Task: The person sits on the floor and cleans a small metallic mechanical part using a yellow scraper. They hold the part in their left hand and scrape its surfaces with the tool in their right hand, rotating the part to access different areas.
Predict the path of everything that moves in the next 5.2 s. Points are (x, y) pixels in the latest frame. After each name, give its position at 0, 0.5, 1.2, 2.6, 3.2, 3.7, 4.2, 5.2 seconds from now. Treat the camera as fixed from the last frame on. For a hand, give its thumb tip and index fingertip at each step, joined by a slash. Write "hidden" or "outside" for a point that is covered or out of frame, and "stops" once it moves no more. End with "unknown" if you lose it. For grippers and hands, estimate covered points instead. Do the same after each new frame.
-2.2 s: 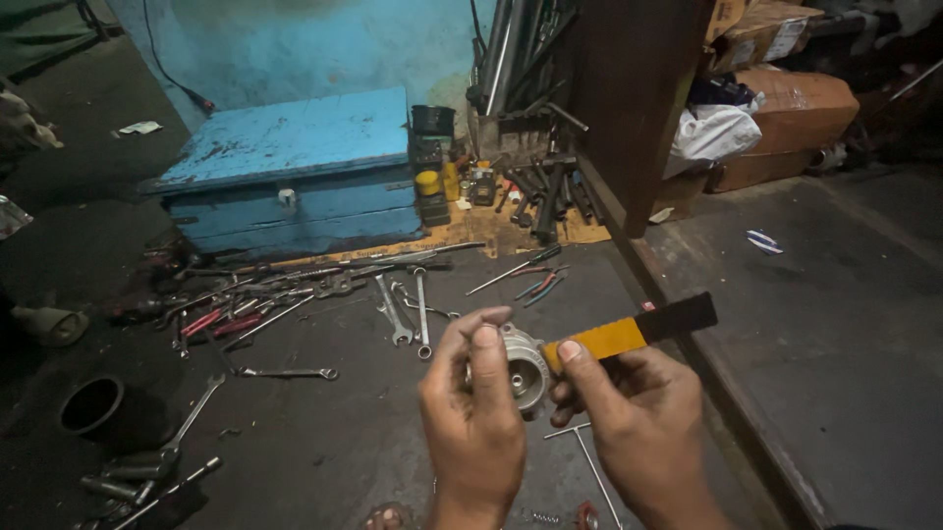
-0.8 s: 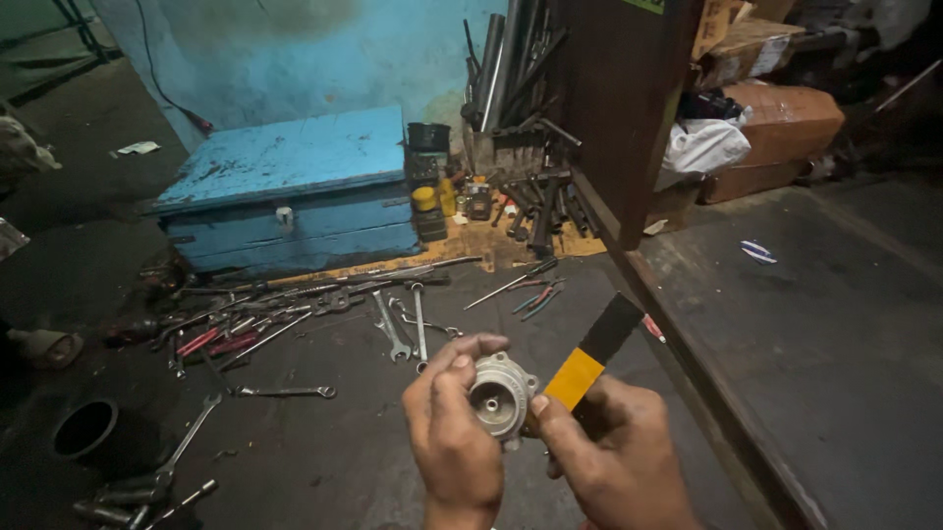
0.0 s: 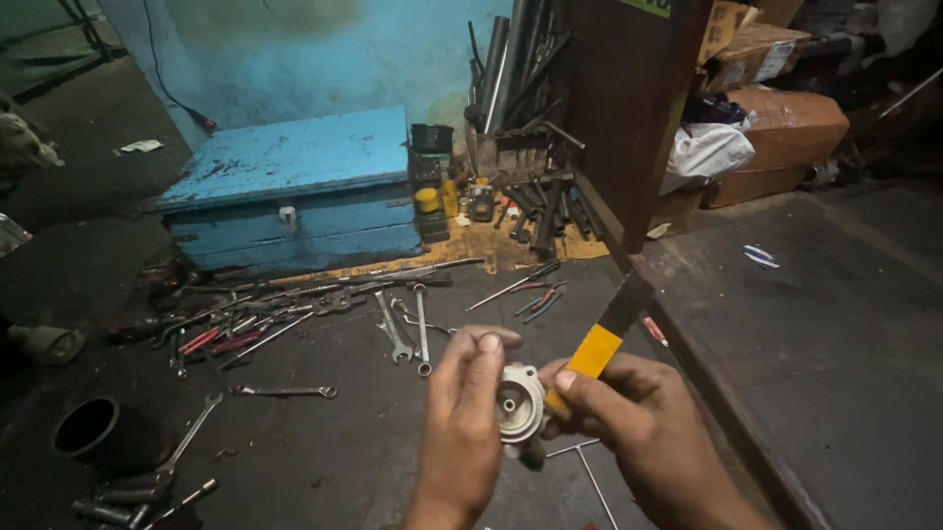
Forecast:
round silver metal housing: (516, 405) (503, 397) (499, 404) (494, 392) (497, 392) (487, 419) (479, 420) (487, 425)
yellow and black scraper blade: (601, 342) (625, 330) (622, 372) (604, 369) (554, 471) (579, 487) (572, 517) hidden
left hand: (481, 342)/(519, 355) (472, 338)/(514, 344) (420, 337)/(511, 331) (451, 353)/(500, 360) (451, 362)/(488, 350) (436, 367)/(485, 376) (414, 370)/(467, 372) (400, 366)/(477, 378)
right hand: (566, 382)/(545, 381) (577, 369)/(557, 359) (549, 401)/(547, 387) (551, 408)/(542, 423) (535, 437)/(545, 413) (545, 462)/(549, 445) (548, 492)/(551, 464) (580, 481)/(585, 460)

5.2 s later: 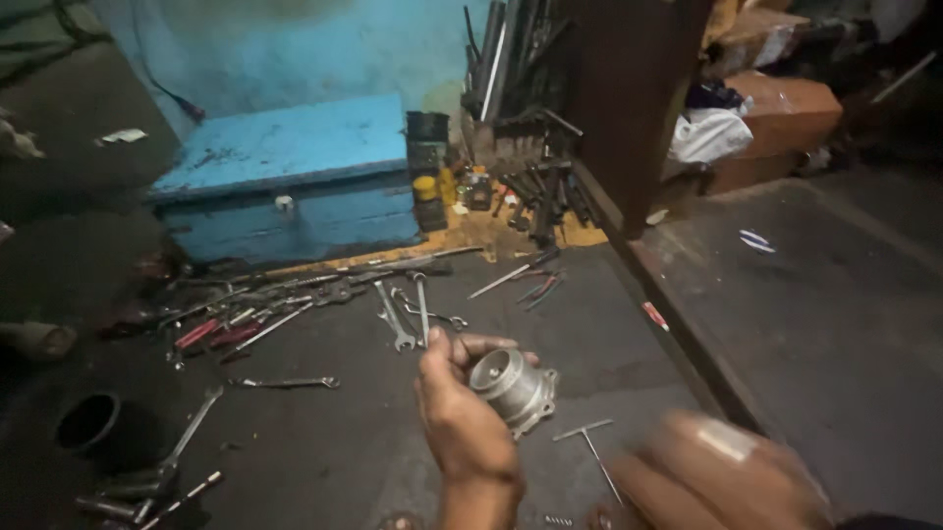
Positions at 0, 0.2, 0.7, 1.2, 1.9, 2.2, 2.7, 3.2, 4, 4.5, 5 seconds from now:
round silver metal housing: (511, 390) (508, 387) (517, 389) (524, 410) (513, 397) (507, 368) (520, 380) (527, 386) (505, 385) stops
yellow and black scraper blade: hidden hidden hidden (754, 362) (682, 420) (665, 419) (641, 418) (683, 401) (628, 435) (615, 452) (609, 433)
left hand: (426, 335)/(501, 346) (418, 332)/(492, 341) (425, 336)/(499, 345) (434, 342)/(513, 358) (409, 339)/(513, 349) (405, 336)/(515, 329) (481, 329)/(535, 334) (484, 330)/(545, 338) (463, 338)/(513, 337) (452, 345)/(500, 341) (461, 342)/(509, 342)
right hand: (604, 440)/(611, 418) (608, 463)/(615, 432) (577, 405)/(589, 392) (675, 364)/(658, 373) (618, 397)/(607, 372) (587, 424)/(563, 390) (630, 432)/(595, 345) (626, 389)/(615, 333) (614, 455)/(585, 386) (604, 458)/(579, 383) (598, 447)/(577, 375)

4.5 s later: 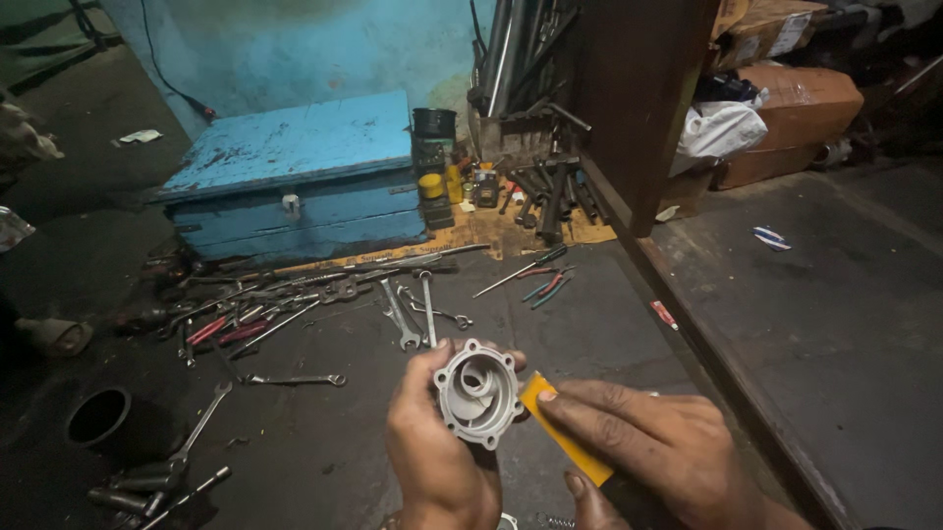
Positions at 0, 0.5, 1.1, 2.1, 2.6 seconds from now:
round silver metal housing: (477, 393) (486, 392) (490, 391) (490, 389) (480, 413)
yellow and black scraper blade: (592, 465) (587, 445) (593, 438) (572, 447) (562, 428)
left hand: (431, 351)/(481, 347) (442, 348)/(491, 347) (452, 346)/(493, 346) (442, 353)/(471, 345) (457, 356)/(505, 377)
right hand: (583, 470)/(555, 393) (576, 459)/(553, 385) (581, 454)/(558, 386) (549, 449)/(543, 384) (579, 453)/(545, 410)

